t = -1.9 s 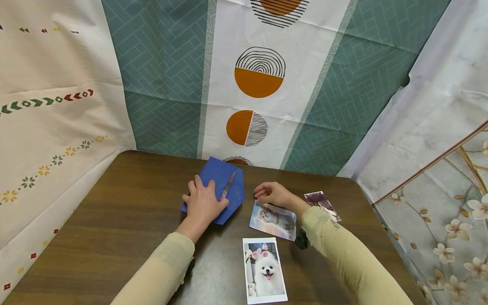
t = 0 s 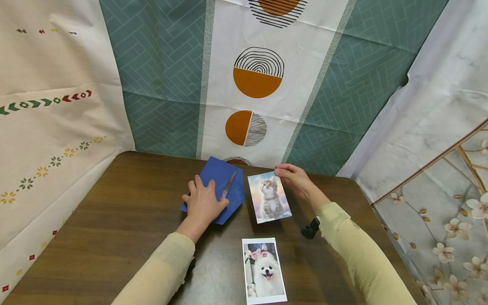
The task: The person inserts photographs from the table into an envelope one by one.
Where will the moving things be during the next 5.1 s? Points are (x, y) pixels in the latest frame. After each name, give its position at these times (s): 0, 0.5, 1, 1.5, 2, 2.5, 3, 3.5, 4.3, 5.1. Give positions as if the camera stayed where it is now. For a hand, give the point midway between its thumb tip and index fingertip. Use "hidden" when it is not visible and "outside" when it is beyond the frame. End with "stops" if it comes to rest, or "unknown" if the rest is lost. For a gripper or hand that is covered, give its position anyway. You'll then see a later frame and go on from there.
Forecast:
kitten photo: (269, 197) (253, 201) (250, 201) (246, 196) (241, 188) (240, 187) (238, 188) (236, 189) (235, 184) (233, 183)
right hand: (273, 169) (258, 174) (255, 176) (255, 173) (254, 169) (252, 168) (250, 171) (246, 170) (241, 169) (242, 169)

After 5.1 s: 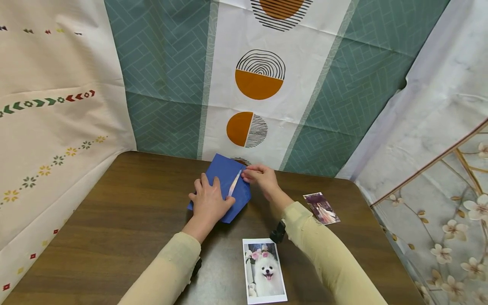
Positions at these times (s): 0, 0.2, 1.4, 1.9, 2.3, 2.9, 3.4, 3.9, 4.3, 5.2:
right hand: (243, 170) (243, 170) (255, 174) (266, 192) (270, 206) (273, 227) (270, 235) (270, 239) stops

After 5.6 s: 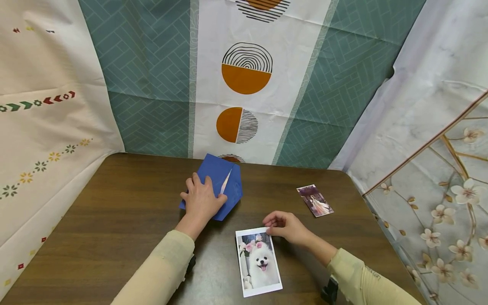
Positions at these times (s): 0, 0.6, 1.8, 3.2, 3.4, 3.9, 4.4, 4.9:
white dog photo: (258, 262) (257, 235) (246, 207) (236, 191) (235, 191) (232, 191) stops
right hand: (263, 228) (267, 206) (253, 181) (242, 171) (241, 171) (243, 176) (239, 177) (236, 179)

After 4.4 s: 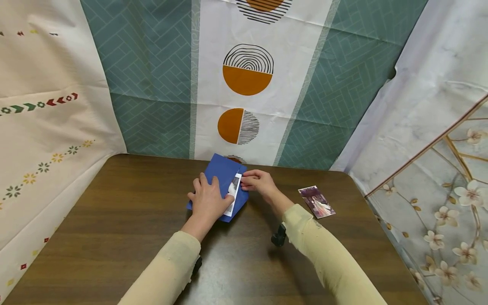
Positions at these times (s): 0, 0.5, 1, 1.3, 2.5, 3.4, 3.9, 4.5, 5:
white dog photo: (233, 193) (233, 193) (234, 184) stops
right hand: (240, 178) (237, 180) (237, 176) (236, 175) (235, 176) (267, 173) (301, 174) (315, 179) (316, 184)

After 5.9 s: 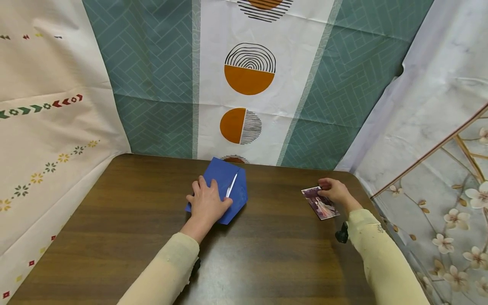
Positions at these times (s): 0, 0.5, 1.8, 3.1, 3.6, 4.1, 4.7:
purple photo of a woman in a gown: (320, 203) (318, 205) (310, 202) (269, 193) (260, 196) (254, 199) (253, 199)
right hand: (317, 188) (316, 191) (314, 186) (275, 177) (266, 180) (260, 182) (256, 182)

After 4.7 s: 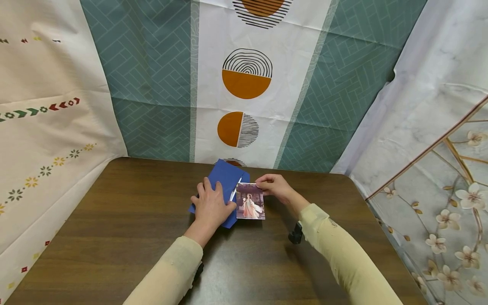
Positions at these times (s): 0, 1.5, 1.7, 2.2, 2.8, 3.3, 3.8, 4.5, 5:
purple photo of a woman in a gown: (250, 202) (242, 194) (242, 194) (241, 189) (240, 187) (238, 187) (237, 188) (236, 188) (229, 191)
right hand: (254, 185) (250, 178) (252, 179) (249, 177) (248, 181) (245, 177) (244, 175) (242, 175) (251, 177)

